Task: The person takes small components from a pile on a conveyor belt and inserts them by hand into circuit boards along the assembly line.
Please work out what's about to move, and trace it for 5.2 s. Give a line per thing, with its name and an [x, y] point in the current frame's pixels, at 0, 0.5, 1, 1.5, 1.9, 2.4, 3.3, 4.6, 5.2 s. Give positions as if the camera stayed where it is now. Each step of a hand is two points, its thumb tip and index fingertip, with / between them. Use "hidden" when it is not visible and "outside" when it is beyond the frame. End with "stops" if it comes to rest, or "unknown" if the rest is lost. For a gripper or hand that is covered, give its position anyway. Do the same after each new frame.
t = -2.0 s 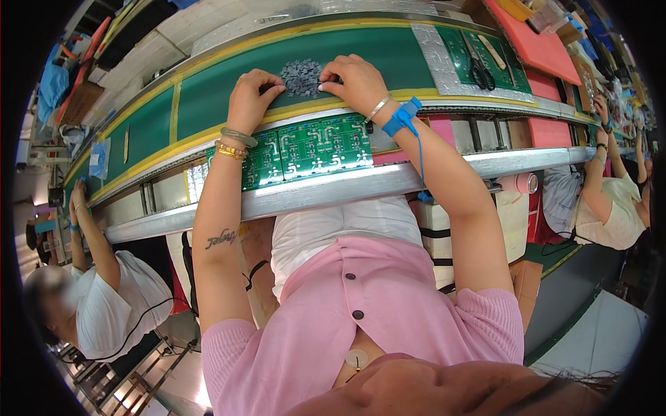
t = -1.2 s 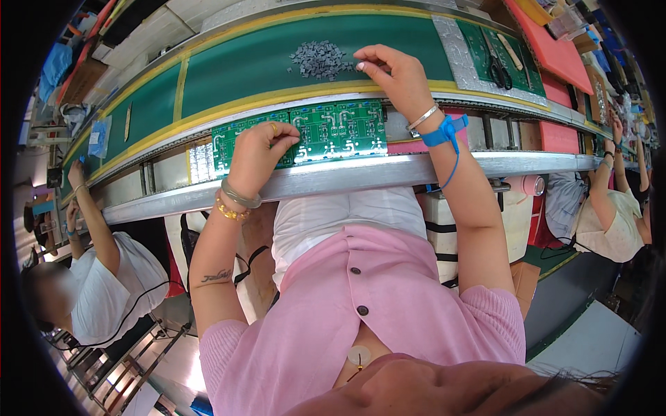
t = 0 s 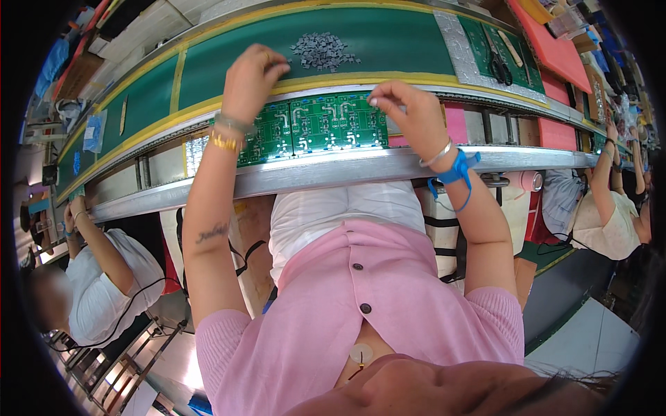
green circuit board: [254, 135] [254, 135] [254, 135] [254, 135] [254, 135] [254, 135] [290, 127] [313, 124] [313, 124]
green circuit board: [338, 124] [338, 124] [338, 124] [338, 124] [338, 124] [338, 124] [374, 119] [392, 123] [392, 123]
left hand: [288, 72]/[286, 67] [290, 81]/[289, 75] [311, 123]/[309, 116] [321, 132]/[320, 127] [317, 126]/[315, 120] [300, 66]/[299, 59] [251, 130]/[254, 125] [330, 70]/[329, 64] [318, 62]/[314, 58]
right hand: [376, 103]/[378, 96] [380, 126]/[381, 122] [370, 71]/[370, 65] [361, 60]/[363, 55] [364, 70]/[364, 65] [359, 129]/[359, 123] [353, 58]/[357, 54] [363, 105]/[364, 101] [355, 111]/[356, 108]

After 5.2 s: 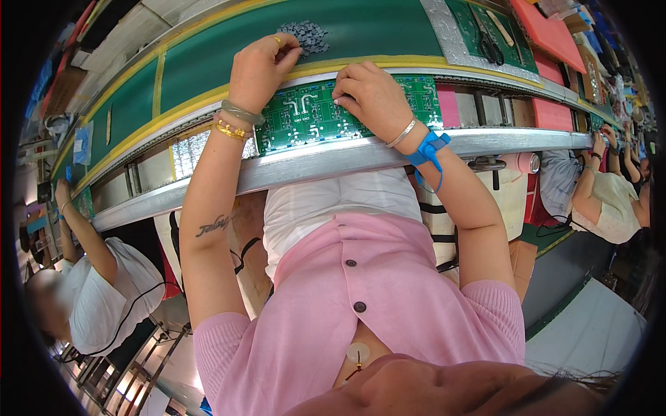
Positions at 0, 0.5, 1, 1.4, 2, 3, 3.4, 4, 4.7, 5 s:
green circuit board: [406, 102] [406, 102] [406, 102] [406, 102] [406, 102] [406, 102] [406, 102] [406, 102] [381, 114] [406, 107]
left hand: [299, 52]/[295, 48] [258, 104]/[260, 101] [262, 115]/[259, 108] [260, 116]/[259, 109] [291, 57]/[289, 53] [287, 128]/[286, 122] [287, 129]/[285, 123] [288, 59]/[284, 54] [266, 126]/[270, 117] [283, 126]/[283, 119]
right hand: [341, 100]/[342, 96] [329, 49]/[328, 46] [331, 38]/[331, 32] [338, 49]/[335, 42] [319, 99]/[320, 96] [330, 49]/[330, 44] [328, 52]/[325, 47] [344, 112]/[344, 108] [341, 73]/[339, 67] [322, 49]/[322, 44]

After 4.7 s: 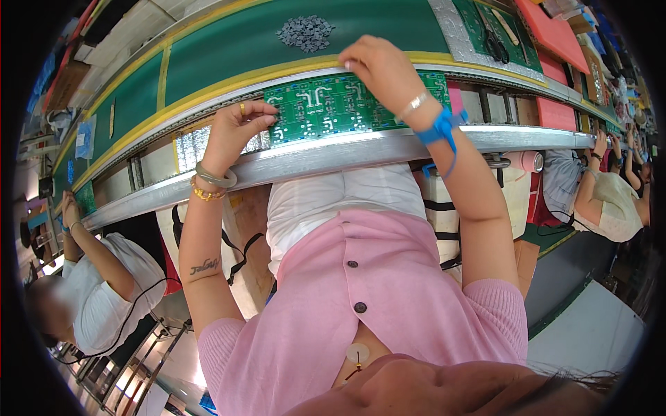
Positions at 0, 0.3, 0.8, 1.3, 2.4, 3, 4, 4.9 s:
green circuit board: [307, 108] [319, 107] [326, 106] [326, 106] [326, 106] [351, 105] [608, 159] [608, 159]
green circuit board: [388, 108] [414, 101] [422, 100] [422, 100] [422, 100] [442, 101] hidden hidden
left hand: [271, 120]/[276, 111] [289, 120]/[289, 114] [289, 121]/[288, 117] [273, 113]/[269, 111] [279, 40]/[279, 34] [267, 34]/[268, 27] [269, 39]/[271, 33] [273, 40]/[273, 30]
right hand: [347, 68]/[345, 63] [328, 44]/[328, 39] [333, 41]/[333, 40] [338, 58]/[339, 54] [364, 110]/[365, 107] [296, 193]/[280, 155] [504, 121]/[510, 111] [333, 30]/[337, 13]

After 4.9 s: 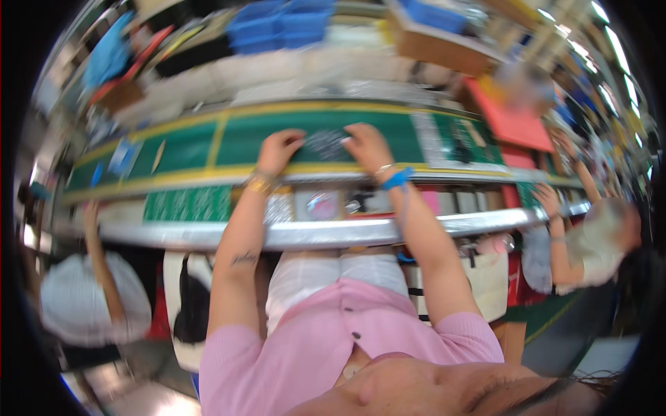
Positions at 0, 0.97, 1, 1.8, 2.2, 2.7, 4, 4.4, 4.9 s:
green circuit board: [166, 205] [245, 201] [253, 200] [297, 196] stops
green circuit board: [209, 203] [308, 200] [317, 199] [355, 195] stops
left hand: [302, 143]/[303, 136] [222, 220]/[222, 215] [232, 221]/[233, 216] [278, 210]/[280, 204] [277, 209]/[280, 204] [288, 202]/[288, 198] [321, 157]/[316, 154] [313, 155]/[312, 151] [283, 192]/[283, 189]
right hand: [346, 144]/[350, 130] [353, 142]/[352, 139] [353, 142]/[352, 140] [384, 192]/[383, 189] [385, 193]/[383, 190] [357, 163]/[358, 159] [369, 192]/[370, 189] [368, 193]/[368, 190] [338, 160]/[340, 156]

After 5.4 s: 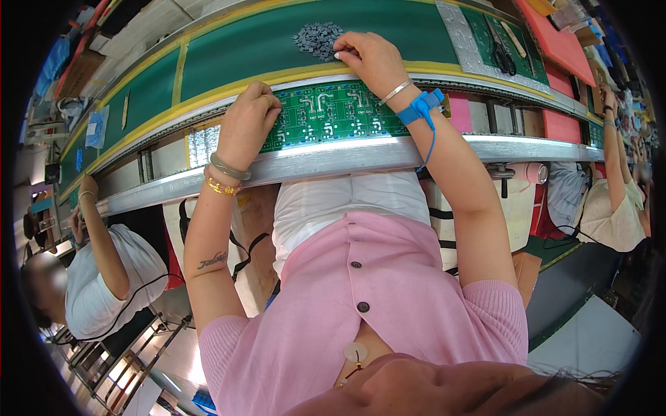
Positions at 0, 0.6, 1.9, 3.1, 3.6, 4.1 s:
left hand: [276, 111]/[275, 106] [299, 82]/[296, 79] [232, 115]/[234, 109] [261, 115]/[259, 109] [327, 63]/[325, 59] [315, 57]/[312, 51]
right hand: [340, 55]/[341, 49] [365, 88]/[366, 85] [355, 101]/[356, 96] [343, 62]/[341, 57] [343, 95]/[343, 90] [342, 99]/[342, 96]

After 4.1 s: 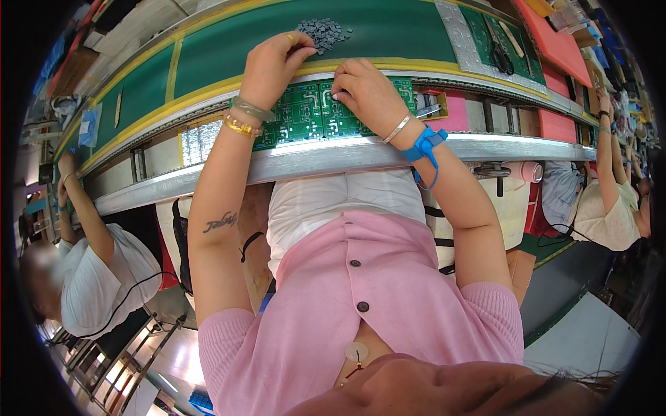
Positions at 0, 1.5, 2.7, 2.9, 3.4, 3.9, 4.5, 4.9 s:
left hand: [313, 52]/[310, 47] [247, 107]/[243, 103] [292, 96]/[295, 90] [290, 116]/[292, 110] [303, 118]/[302, 113] [306, 118]/[303, 113] [306, 119]/[303, 115] [300, 63]/[293, 60]
right hand: [339, 96]/[339, 93] [344, 94]/[346, 88] [344, 113]/[343, 108] [343, 114]/[343, 109] [333, 63]/[325, 53] [332, 63]/[333, 60] [360, 101]/[357, 93] [364, 107]/[365, 101]

